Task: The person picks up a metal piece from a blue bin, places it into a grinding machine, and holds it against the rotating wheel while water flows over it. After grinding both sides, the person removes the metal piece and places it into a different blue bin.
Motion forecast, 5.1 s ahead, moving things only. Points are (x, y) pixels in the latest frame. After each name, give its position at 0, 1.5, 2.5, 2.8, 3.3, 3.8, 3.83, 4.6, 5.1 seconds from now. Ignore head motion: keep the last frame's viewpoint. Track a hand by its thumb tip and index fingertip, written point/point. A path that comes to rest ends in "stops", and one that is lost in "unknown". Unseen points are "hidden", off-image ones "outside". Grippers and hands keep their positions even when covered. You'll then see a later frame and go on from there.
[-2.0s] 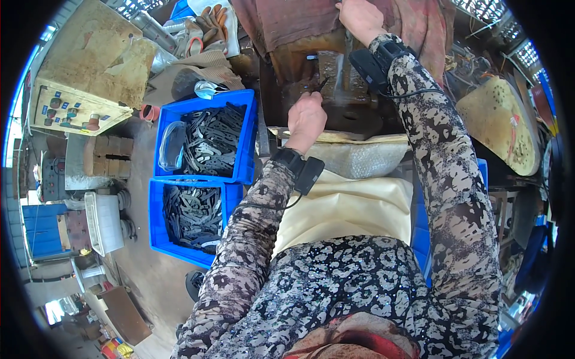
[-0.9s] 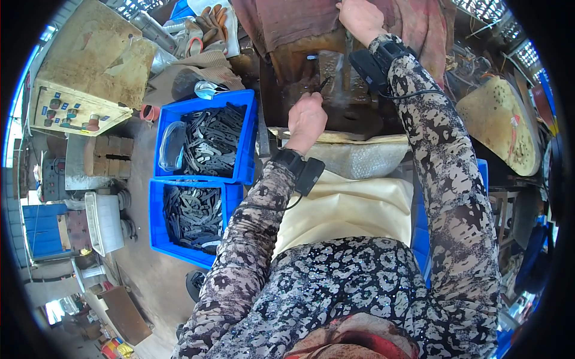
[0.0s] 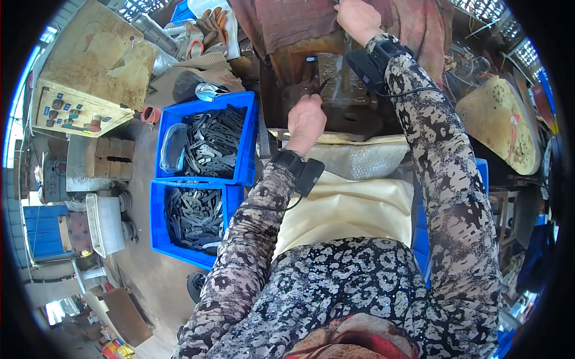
hinged metal fixture with lever handle: (344, 65) (340, 78) (354, 130) stops
bunch of dark metal blanks: (337, 4) (345, 23) (370, 121) (369, 102) (363, 98) (364, 104) (362, 106) (383, 86) (377, 90)
flat dark metal blank: (322, 87) (296, 74) hidden hidden hidden (332, 99) (332, 100) (327, 96) (324, 94)
flat dark metal blank: hidden hidden (321, 92) (327, 74) (352, 99) (361, 95) (359, 96) hidden hidden
left hand: (314, 108)/(319, 104) (297, 93)/(302, 87) (300, 99)/(298, 102) (315, 95)/(310, 98) (341, 114)/(335, 118) (329, 106)/(326, 98) (332, 103)/(330, 96) (323, 86)/(321, 60) (306, 94)/(319, 88)
right hand: (340, 7)/(344, 12) (339, 32)/(350, 32) (363, 139)/(358, 137) (361, 103)/(356, 95) (358, 95)/(353, 90) (356, 102)/(346, 95) (354, 104)/(344, 98) (373, 89)/(379, 93) (371, 96)/(379, 98)

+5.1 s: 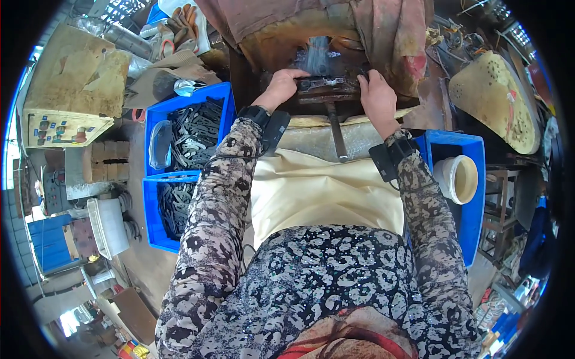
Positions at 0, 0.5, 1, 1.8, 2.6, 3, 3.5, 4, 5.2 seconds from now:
hinged metal fixture with lever handle: (331, 108) (331, 108) (331, 108) (327, 51) (316, 46) (319, 50) stops
left hand: (293, 80)/(306, 73) (294, 85)/(314, 79) (315, 127)/(336, 111) (323, 12)/outside (301, 14)/outside (206, 106)/(207, 99) (187, 148)/(187, 144) (184, 164)/(184, 159) (212, 189)/(210, 184)
right hand: (361, 77)/(370, 79) (360, 78)/(368, 82) (360, 78)/(369, 82) (361, 78)/(370, 82) (359, 79)/(367, 82) (361, 74)/(367, 76) (364, 75)/(371, 78) (368, 70)/(377, 72) (370, 68)/(380, 67)

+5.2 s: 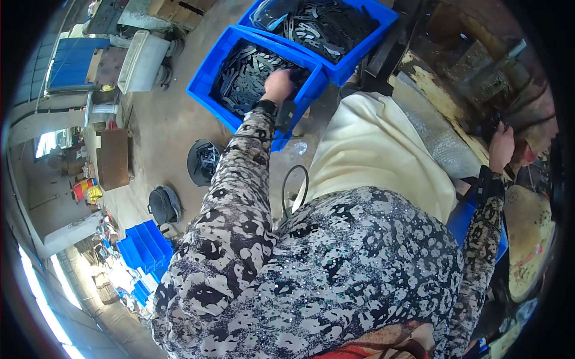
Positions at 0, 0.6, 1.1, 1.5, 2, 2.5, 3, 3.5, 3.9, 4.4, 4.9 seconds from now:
bunch of dark metal blanks: (499, 119) (500, 120) (500, 120) (500, 119) (503, 120) (504, 117) (504, 109) (503, 106) (500, 116) stops
flat dark metal blank: hidden hidden hidden hidden hidden (272, 35) (419, 22) (445, 41) (445, 51) (450, 58) (450, 59)
left hand: (293, 82)/(293, 76) (268, 71)/(269, 70) (263, 77)/(261, 70) (256, 83)/(258, 81) (248, 89)/(244, 86) (272, 38)/(270, 40) (410, 36)/(416, 18) (427, 50)/(444, 53) (433, 60)/(435, 59) (436, 65)/(439, 64) (437, 66)/(440, 65)

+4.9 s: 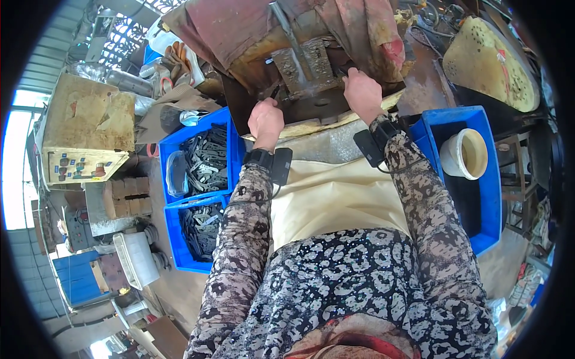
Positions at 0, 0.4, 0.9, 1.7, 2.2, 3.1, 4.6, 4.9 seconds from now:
hinged metal fixture with lever handle: (299, 57) (299, 57) (308, 54) (308, 53) (310, 52) (309, 53) (308, 101) (319, 117)
bunch of dark metal blanks: (342, 73) (348, 71) outside outside outside outside (323, 120) (332, 155)
flat dark metal blank: (274, 93) (276, 93) (279, 95) (281, 96) (283, 95) (282, 95) (264, 74) (286, 92)
left hand: (273, 111)/(275, 105) (275, 110)/(276, 106) (284, 109)/(285, 104) (283, 111)/(286, 106) (285, 110)/(287, 104) (284, 110)/(287, 104) (267, 97)/(269, 86) (281, 98)/(282, 97)
right hand: (345, 79)/(353, 78) (344, 76)/(354, 75) outside outside outside outside (321, 121)/(324, 109) (340, 157)/(333, 146)

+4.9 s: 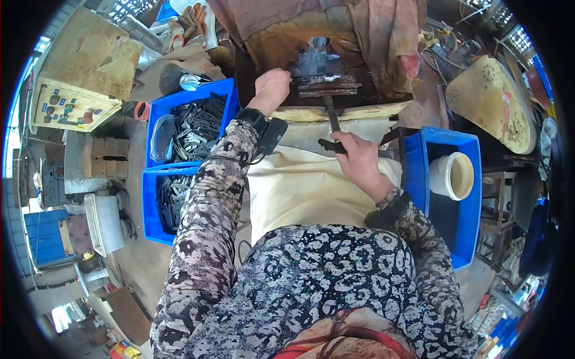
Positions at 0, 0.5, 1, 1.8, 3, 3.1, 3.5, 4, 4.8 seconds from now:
hinged metal fixture with lever handle: (330, 105) (328, 103) (328, 103) (328, 103) (328, 103) (328, 103) (327, 95) (325, 53) (312, 46)
bunch of dark metal blanks: (332, 146) (357, 102) (345, 78) (368, 67) (364, 67) (363, 66) (364, 67) (365, 68) (360, 68)
flat dark metal blank: (310, 78) (307, 74) (330, 75) hidden hidden hidden hidden hidden hidden
flat dark metal blank: (293, 76) hidden hidden (300, 67) (313, 79) (312, 77) (308, 76) hidden hidden
left hand: (287, 81)/(287, 80) (287, 85)/(286, 86) (318, 94)/(311, 97) (287, 73)/(295, 66) (289, 83)/(305, 77) (290, 86)/(304, 77) (329, 147)/(345, 136) (325, 28)/(323, 10) (308, 1)/outside
right hand: (340, 151)/(336, 138) (352, 109)/(345, 107) (337, 73)/(333, 69) (364, 73)/(368, 66) (361, 74)/(366, 69) stops

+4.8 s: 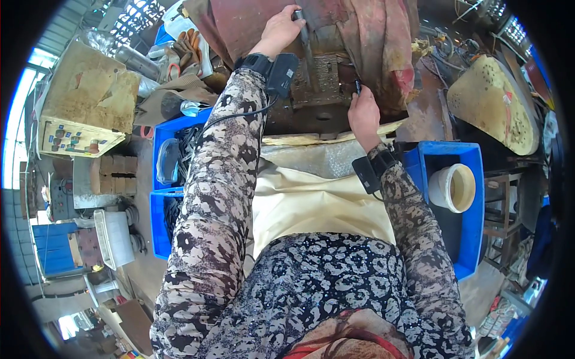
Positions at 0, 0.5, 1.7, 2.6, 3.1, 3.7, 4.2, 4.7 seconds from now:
bunch of dark metal blanks: (358, 87) (365, 84) (369, 83) (367, 85) (360, 85) (357, 85) (346, 74) hidden
left hand: (304, 23)/(296, 6) (203, 120)/(207, 119) (215, 155)/(207, 160) (208, 152)/(209, 153) (214, 151)/(212, 159) (206, 160)/(203, 159) (219, 127)/(214, 114) (273, 99)/(279, 91)
right hand: (356, 95)/(361, 89) (362, 91)/(369, 89) (368, 91)/(375, 92) (364, 93)/(370, 91) (357, 95)/(362, 94) (351, 94)/(348, 90) (340, 90)/(339, 93) (335, 105)/(337, 102)

